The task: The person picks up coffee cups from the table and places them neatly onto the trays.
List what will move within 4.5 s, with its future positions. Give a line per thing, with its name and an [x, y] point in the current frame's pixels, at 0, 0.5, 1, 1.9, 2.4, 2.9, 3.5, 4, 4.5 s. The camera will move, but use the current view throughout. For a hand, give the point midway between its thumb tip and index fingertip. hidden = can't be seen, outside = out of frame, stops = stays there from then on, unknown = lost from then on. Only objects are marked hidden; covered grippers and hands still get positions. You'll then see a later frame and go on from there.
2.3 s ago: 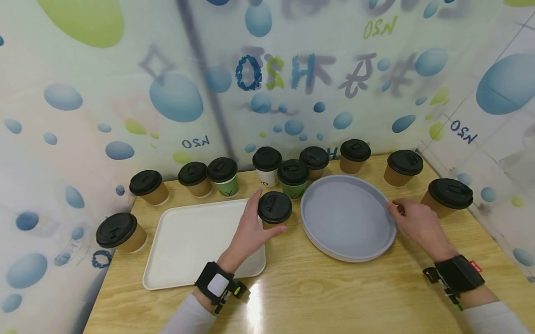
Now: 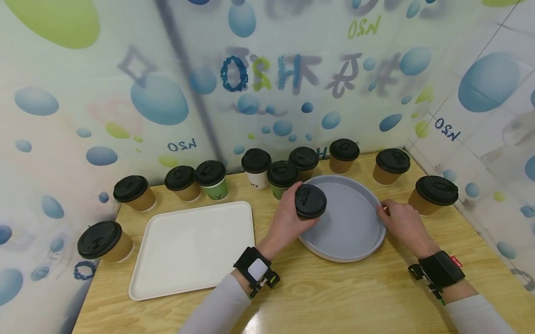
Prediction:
brown paper cup with black lid: [433, 195] [433, 195] [433, 195] [433, 195] [433, 195] [432, 194] [430, 193] [424, 187] [374, 183]
left hand: [305, 200] [304, 201] [294, 204] [305, 250] [299, 242] stops
right hand: [375, 208] [375, 208] [375, 208] [379, 228] [426, 192] [437, 183] [429, 188] [422, 180] [370, 178]

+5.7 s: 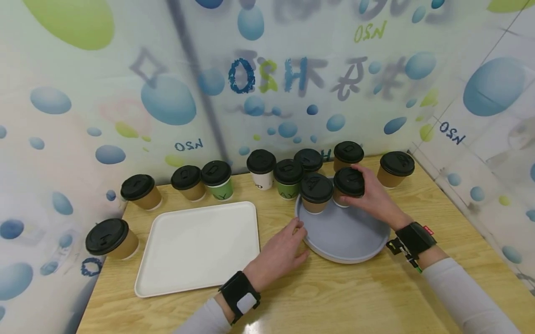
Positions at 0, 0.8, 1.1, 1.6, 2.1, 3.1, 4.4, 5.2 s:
brown paper cup with black lid: [348, 186] [348, 188] [329, 189] stops
left hand: [303, 244] [304, 246] [307, 252] [310, 263] [314, 268] [293, 208] [295, 219] [295, 219]
right hand: [343, 182] [349, 181] [369, 178] [388, 179] [389, 179] [418, 164] [395, 162] [399, 160]

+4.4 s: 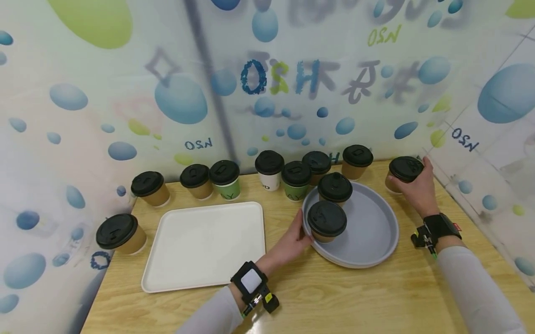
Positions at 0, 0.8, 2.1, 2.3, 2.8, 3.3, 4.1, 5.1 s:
brown paper cup with black lid: [404, 173] [408, 169] [378, 183] [374, 187] [368, 190] [367, 190] [370, 191] [362, 188]
right hand: [405, 166] [409, 164] [376, 179] [372, 182] [367, 186] [365, 186] [368, 185] [392, 182]

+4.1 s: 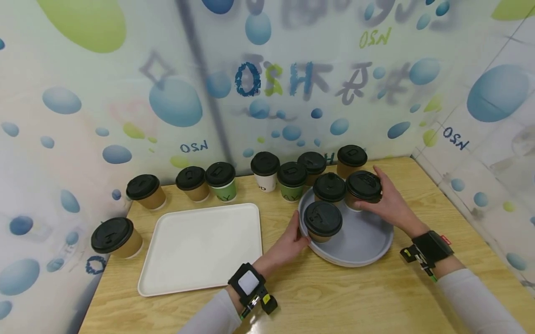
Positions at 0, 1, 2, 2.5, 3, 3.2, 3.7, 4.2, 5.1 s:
brown paper cup with black lid: [363, 189] [352, 185] stops
left hand: [299, 221] [297, 206] [296, 211] [297, 213] [297, 215] [297, 215] [298, 219] stops
right hand: [362, 184] [385, 181] [382, 171] [385, 176] [382, 174] [380, 171] [373, 160] [357, 149] [345, 152]

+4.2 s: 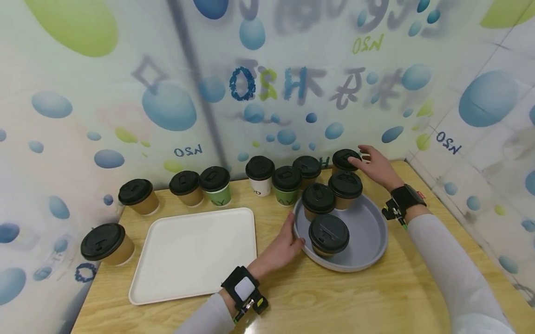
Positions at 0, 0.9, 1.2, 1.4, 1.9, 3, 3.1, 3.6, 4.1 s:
brown paper cup with black lid: [345, 161] [343, 159] [347, 157] [357, 155] [378, 156] [384, 194] [382, 196] [373, 203] [369, 206]
right hand: [351, 153] [340, 156] [345, 153] [356, 148] [379, 145] [385, 183] [381, 186] [372, 195] [367, 198]

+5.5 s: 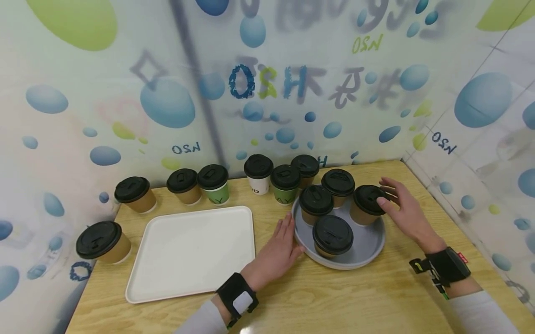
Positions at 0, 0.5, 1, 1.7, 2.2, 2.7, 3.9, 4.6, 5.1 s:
left hand: [294, 233] [294, 239] [298, 247] [300, 249] [291, 233] [299, 252] [289, 235] [295, 249] [295, 249]
right hand: [376, 189] [383, 196] [376, 213] [371, 208] [370, 200] [388, 214] [374, 212] [378, 214] [376, 219]

